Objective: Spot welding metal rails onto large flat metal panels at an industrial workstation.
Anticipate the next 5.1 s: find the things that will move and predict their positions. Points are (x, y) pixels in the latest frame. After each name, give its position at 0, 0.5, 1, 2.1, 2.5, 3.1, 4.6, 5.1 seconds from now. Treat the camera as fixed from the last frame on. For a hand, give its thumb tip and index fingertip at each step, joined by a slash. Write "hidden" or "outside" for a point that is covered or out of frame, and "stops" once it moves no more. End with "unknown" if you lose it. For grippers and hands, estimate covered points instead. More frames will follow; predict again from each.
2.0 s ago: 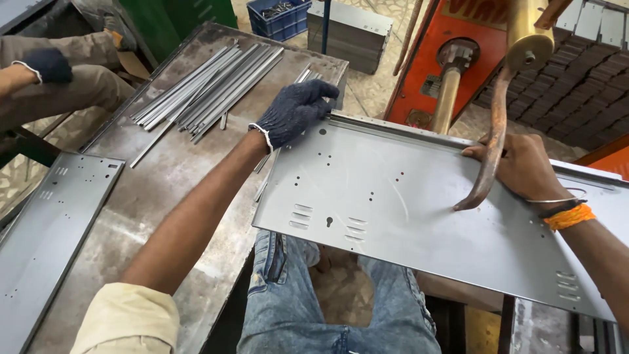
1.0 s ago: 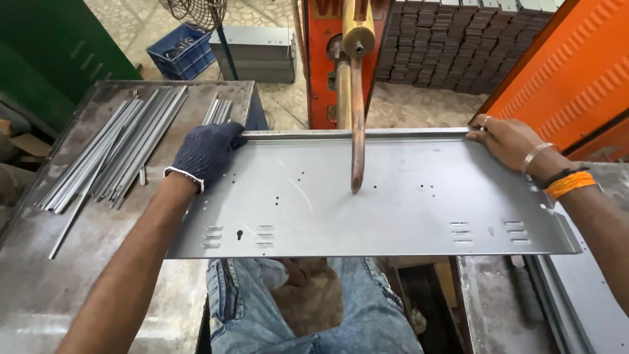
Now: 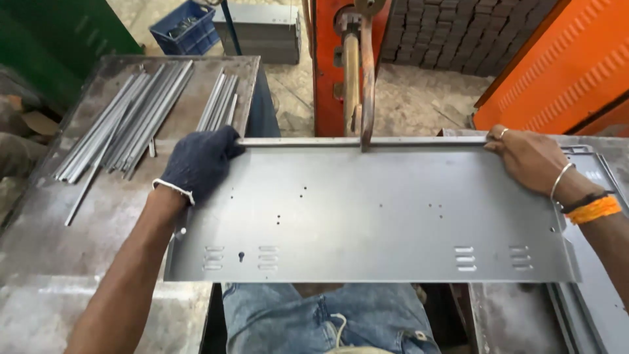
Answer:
grey vented metal panel: (369, 211) (358, 218) (419, 218) (486, 234) (474, 229) (335, 216) (188, 203) (205, 260)
long metal spacer bar: (364, 146) (369, 153) (430, 156) (476, 161) (472, 158) (339, 146) (238, 162) (250, 191)
thin metal rail: (359, 141) (364, 150) (425, 152) (471, 157) (467, 154) (334, 142) (233, 159) (245, 188)
left hand: (234, 151)/(231, 148) (235, 161)/(231, 156) (293, 152)/(294, 147) (345, 132)/(347, 138) (347, 142)/(348, 144) (218, 146)/(210, 135) (285, 165)/(259, 172) (297, 188)/(272, 193)
right hand: (489, 145)/(495, 145) (498, 155)/(501, 150) (460, 159)/(467, 155) (511, 166)/(527, 167) (505, 164)/(522, 163) (419, 152)/(432, 155) (390, 154)/(390, 153) (400, 167)/(405, 167)

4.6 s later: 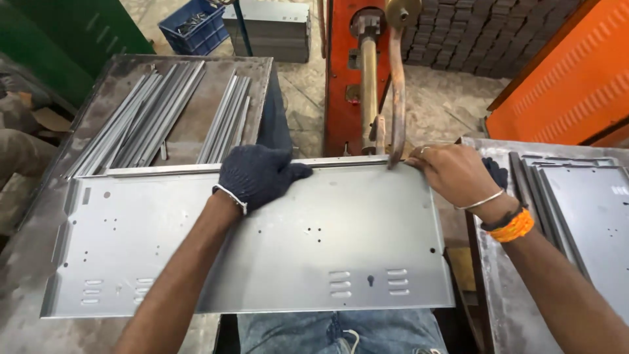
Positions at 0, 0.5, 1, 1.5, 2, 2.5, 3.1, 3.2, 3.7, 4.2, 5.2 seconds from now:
grey vented metal panel: (254, 239) (271, 278) (362, 331) (355, 331) (293, 321) outside (142, 303) stops
grey vented metal panel: (595, 236) (595, 236) (595, 236) (595, 236) (595, 236) (595, 236) (595, 236) (595, 236) (595, 236) outside outside
long metal spacer bar: (260, 168) (272, 199) (357, 254) (354, 257) (469, 235) (336, 240) (405, 256) (457, 273) (595, 291) (625, 285) outside
thin metal rail: (255, 165) (267, 196) (352, 251) (345, 254) (270, 256) (45, 345) hidden hidden hidden hidden hidden
left hand: (310, 173)/(281, 179) (321, 197)/(294, 201) (402, 260)/(374, 254) (363, 273)/(356, 251) (295, 253)/(284, 256) (66, 326)/(65, 331) (376, 228)/(386, 240) (430, 241)/(436, 249) (505, 285)/(505, 287) (508, 283)/(507, 290) (531, 196)/(510, 194)
right hand: (419, 164)/(418, 163) (428, 178)/(433, 177) (430, 268)/(434, 238) (408, 268)/(419, 240) (524, 271)/(528, 262) (371, 258)/(373, 252) (411, 270)/(415, 265) (442, 276)/(451, 270) (575, 282)/(590, 280) (605, 283)/(620, 285) outside

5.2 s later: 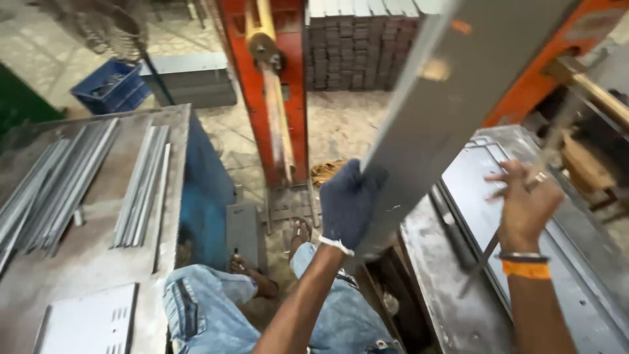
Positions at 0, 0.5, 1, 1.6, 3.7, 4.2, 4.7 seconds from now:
grey vented metal panel: (442, 108) (330, 212) (302, 198) (259, 172) hidden hidden (220, 170)
long metal spacer bar: (521, 192) (540, 252) (440, 205) (303, 139) hidden hidden (307, 116)
left hand: (382, 174)/(372, 176) (305, 256)/(310, 233) (289, 230)/(291, 214) (291, 217)/(292, 199) (120, 254)/(118, 259) (159, 252)/(154, 257) (140, 256)/(128, 252)
right hand: (507, 156)/(502, 163) (542, 200)/(534, 217) unknown

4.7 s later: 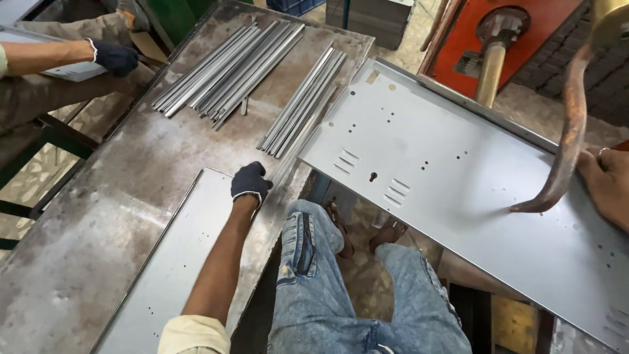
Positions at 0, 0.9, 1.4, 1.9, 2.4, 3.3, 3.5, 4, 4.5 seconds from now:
grey vented metal panel: (472, 197) (491, 206) (507, 221) (504, 223) (497, 225) (496, 218) (492, 224) (484, 267) (477, 294)
long metal spacer bar: (531, 140) (553, 146) (542, 149) (551, 158) (536, 155) (530, 154) (519, 157) (504, 190) (501, 213)
thin metal rail: (295, 148) (306, 134) (507, 173) (527, 156) (515, 153) (505, 146) (502, 148) (487, 179) (485, 202)
left hand: (269, 182)/(262, 173) (162, 176)/(183, 159) (375, 145)/(376, 138) (379, 118)/(382, 110) (369, 92)/(380, 86) (374, 116)/(377, 112) (371, 118)/(370, 114) (352, 149)/(357, 143) (344, 168)/(346, 162)
right hand: (573, 154)/(576, 175) (552, 150)/(546, 142) (550, 150)/(539, 143) (560, 166)/(556, 150) (565, 164)/(555, 148) (619, 183)/(613, 165) outside outside outside

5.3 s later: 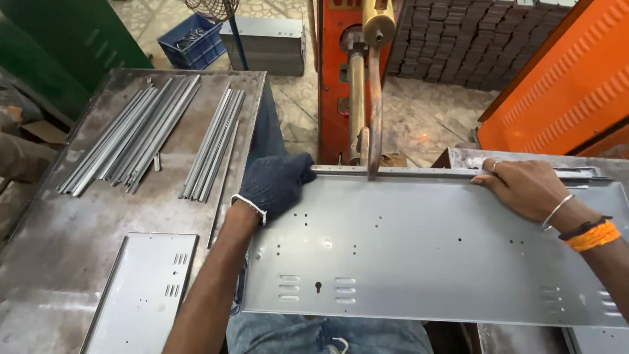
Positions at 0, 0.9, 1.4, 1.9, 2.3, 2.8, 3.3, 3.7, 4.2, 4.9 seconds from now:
grey vented metal panel: (432, 246) (459, 241) (497, 246) (485, 248) (369, 238) (304, 242) (298, 240) (263, 240) (242, 245) (310, 330)
long metal spacer bar: (437, 174) (467, 171) (489, 172) (483, 172) (365, 168) (309, 171) (304, 172) (272, 170) (252, 179) (325, 260)
thin metal rail: (432, 170) (462, 167) (484, 168) (478, 169) (360, 165) (304, 168) (300, 169) (267, 168) (247, 176) (320, 257)
left hand: (305, 176)/(304, 172) (338, 168)/(334, 161) (363, 130)/(366, 133) (353, 144)/(357, 150) (247, 179)/(234, 174) (332, 179)/(324, 169) (354, 177)/(332, 176) (332, 179)/(298, 180) (298, 182)/(267, 187) (376, 264)/(346, 256)
right hand: (477, 179)/(494, 177) (490, 177)/(506, 169) (533, 175)/(552, 182) (531, 180)/(547, 179) (431, 169)/(438, 157) (400, 172)/(408, 172) (395, 171)/(406, 171) (392, 175)/(393, 165) (392, 174)/(406, 177) (401, 279)/(396, 242)

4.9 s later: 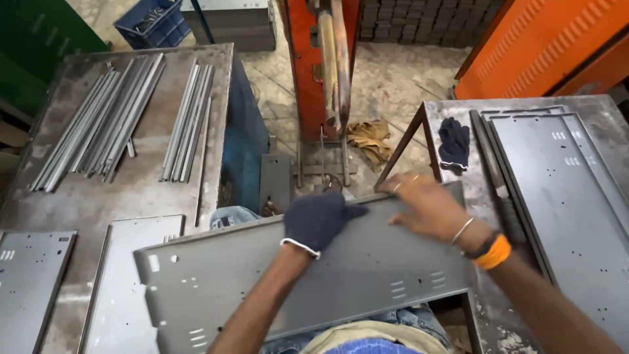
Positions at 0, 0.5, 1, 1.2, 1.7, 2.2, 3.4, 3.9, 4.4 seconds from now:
grey vented metal panel: (305, 275) (322, 270) (304, 271) (207, 293) (99, 336) (105, 300) stops
grey vented metal panel: (565, 211) (565, 211) (565, 211) (565, 211) (565, 211) (565, 211) (619, 213) outside outside
long metal spacer bar: (314, 214) (323, 219) (456, 180) (395, 176) (261, 199) (345, 202) (586, 232) outside outside
thin metal rail: (310, 212) (318, 217) (295, 213) (174, 250) hidden hidden hidden hidden hidden
left hand: (364, 211)/(335, 209) (357, 233)/(341, 213) (309, 210)/(297, 212) (204, 222)/(207, 220) (59, 290)/(51, 290) (303, 184)/(315, 187) (483, 199)/(484, 207) (487, 172)/(487, 171) (504, 124)/(483, 127)
right hand: (389, 223)/(381, 188) (375, 222)/(380, 194) (500, 190)/(500, 186) (428, 188)/(433, 183) (284, 202)/(290, 198) (347, 217)/(357, 206) (549, 208)/(553, 199) (627, 147)/outside outside

